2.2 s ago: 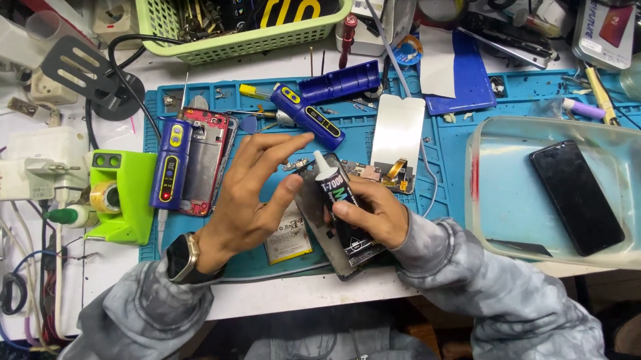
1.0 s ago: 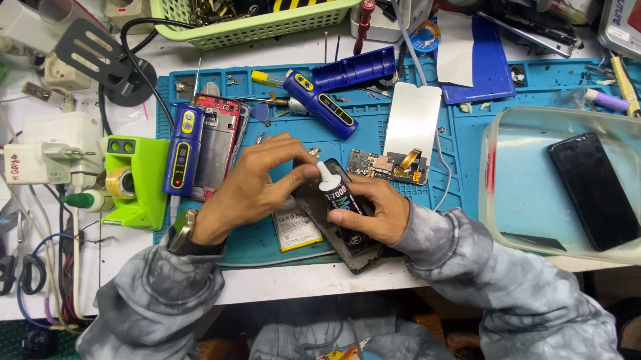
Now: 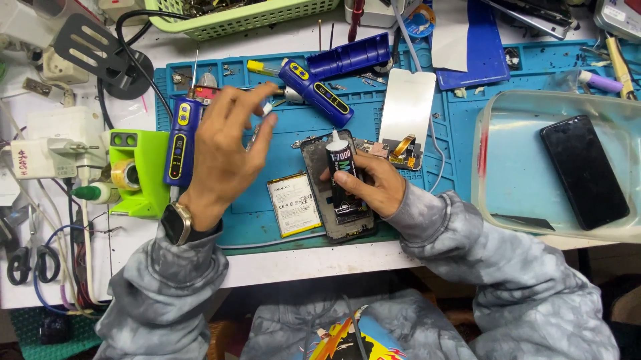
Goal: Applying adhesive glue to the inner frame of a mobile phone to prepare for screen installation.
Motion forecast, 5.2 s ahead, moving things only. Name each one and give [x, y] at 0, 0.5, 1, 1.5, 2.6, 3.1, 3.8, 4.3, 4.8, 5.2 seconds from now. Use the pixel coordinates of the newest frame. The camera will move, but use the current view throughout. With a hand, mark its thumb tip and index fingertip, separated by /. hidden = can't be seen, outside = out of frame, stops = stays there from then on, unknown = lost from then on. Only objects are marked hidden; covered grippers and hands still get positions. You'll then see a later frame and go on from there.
black T-7000 glue tube: [344, 180] [333, 183] [266, 129] [266, 145] [277, 155] stops
black and grey phone inner frame: [330, 192] [343, 195] [346, 176] stops
left hand: [273, 121]/[277, 91] [330, 168]/[342, 157] [306, 129]/[310, 108] [302, 135]/[302, 118] [309, 137]/[307, 122] [306, 136]/[306, 121] stops
right hand: [334, 174]/[324, 175] [331, 194]/[331, 182] [345, 166]/[370, 109] [344, 164]/[347, 132] [345, 162]/[348, 140] stops

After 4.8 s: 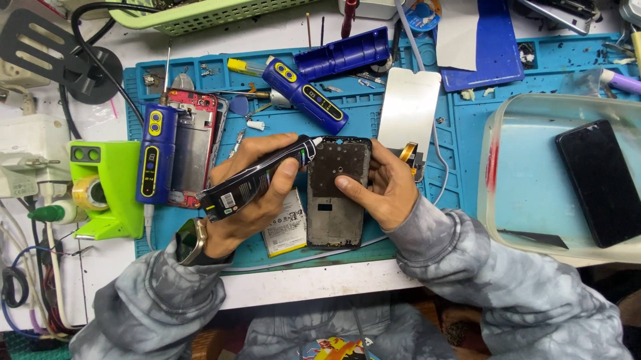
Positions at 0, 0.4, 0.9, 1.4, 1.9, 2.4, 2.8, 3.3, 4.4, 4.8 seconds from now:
black T-7000 glue tube: [255, 181] [252, 180] [248, 180] [246, 181] [248, 180] [244, 180] stops
left hand: [289, 155]/[289, 137] [285, 153]/[285, 136] [282, 153]/[284, 137] [277, 151]/[277, 136] stops

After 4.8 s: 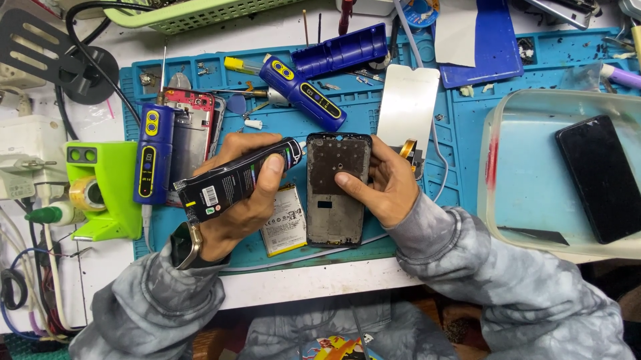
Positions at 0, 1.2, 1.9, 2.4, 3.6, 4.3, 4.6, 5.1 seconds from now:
left hand: [271, 152]/[276, 138] [267, 150]/[272, 136] [272, 162]/[278, 153] [280, 167]/[286, 160] stops

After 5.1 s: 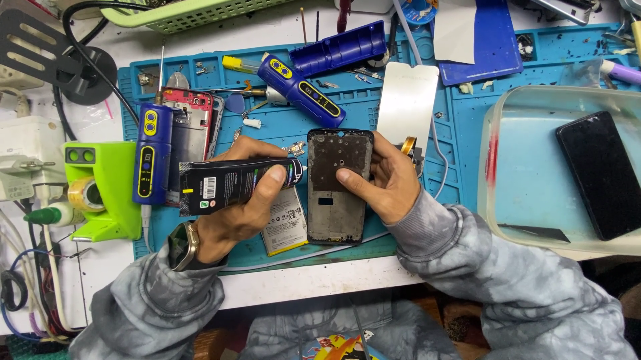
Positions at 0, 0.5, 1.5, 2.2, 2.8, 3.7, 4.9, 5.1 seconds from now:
black T-7000 glue tube: [238, 183] [244, 188] [249, 189] [248, 189] [243, 185] [243, 186] [250, 184] [252, 185]
left hand: [279, 163]/[285, 155] [283, 173]/[292, 168] [290, 177]/[297, 171] [286, 174]/[294, 167] [283, 169]/[291, 161] [282, 166]/[290, 158] [292, 181]/[302, 177] [294, 181]/[304, 180]
right hand: [338, 172]/[342, 143] [338, 172]/[343, 141] [338, 170]/[343, 139] [338, 170]/[343, 139] [339, 171]/[345, 140] [339, 170]/[344, 139] [343, 165]/[350, 133] [344, 163]/[352, 132]

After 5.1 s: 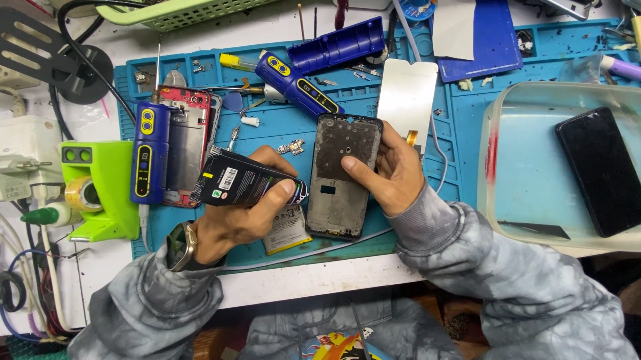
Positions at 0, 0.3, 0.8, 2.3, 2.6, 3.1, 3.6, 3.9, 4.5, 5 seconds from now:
black T-7000 glue tube: [250, 183] [252, 185] [251, 185] [249, 187] [249, 185] [249, 186] [251, 186] [248, 185] [240, 168] [257, 179]
left hand: [293, 179]/[303, 177] [293, 181]/[302, 178] [293, 180]/[301, 178] [288, 175]/[297, 168] [287, 172]/[296, 165] [287, 170]/[296, 163] [289, 173]/[296, 168] [286, 170]/[295, 162] [282, 169]/[291, 166] [294, 187]/[302, 189]

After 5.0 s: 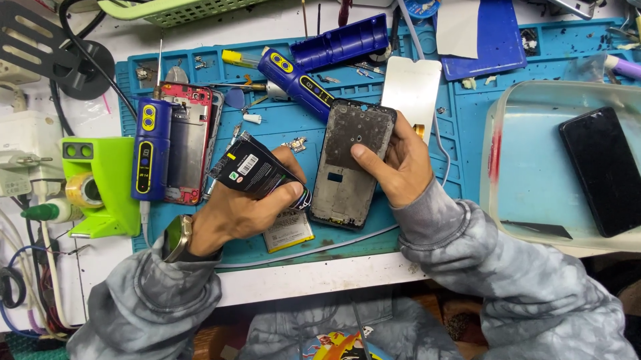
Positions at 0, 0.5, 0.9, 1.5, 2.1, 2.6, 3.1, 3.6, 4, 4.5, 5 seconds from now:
left hand: [297, 184]/[305, 186] [295, 183]/[305, 184] [295, 186]/[305, 186] [295, 182]/[305, 182] [296, 180]/[305, 180] [297, 176]/[307, 174] [297, 172]/[307, 171] [295, 172]/[304, 170] [297, 174]/[307, 172] [293, 165]/[304, 161] [295, 165]/[305, 162]

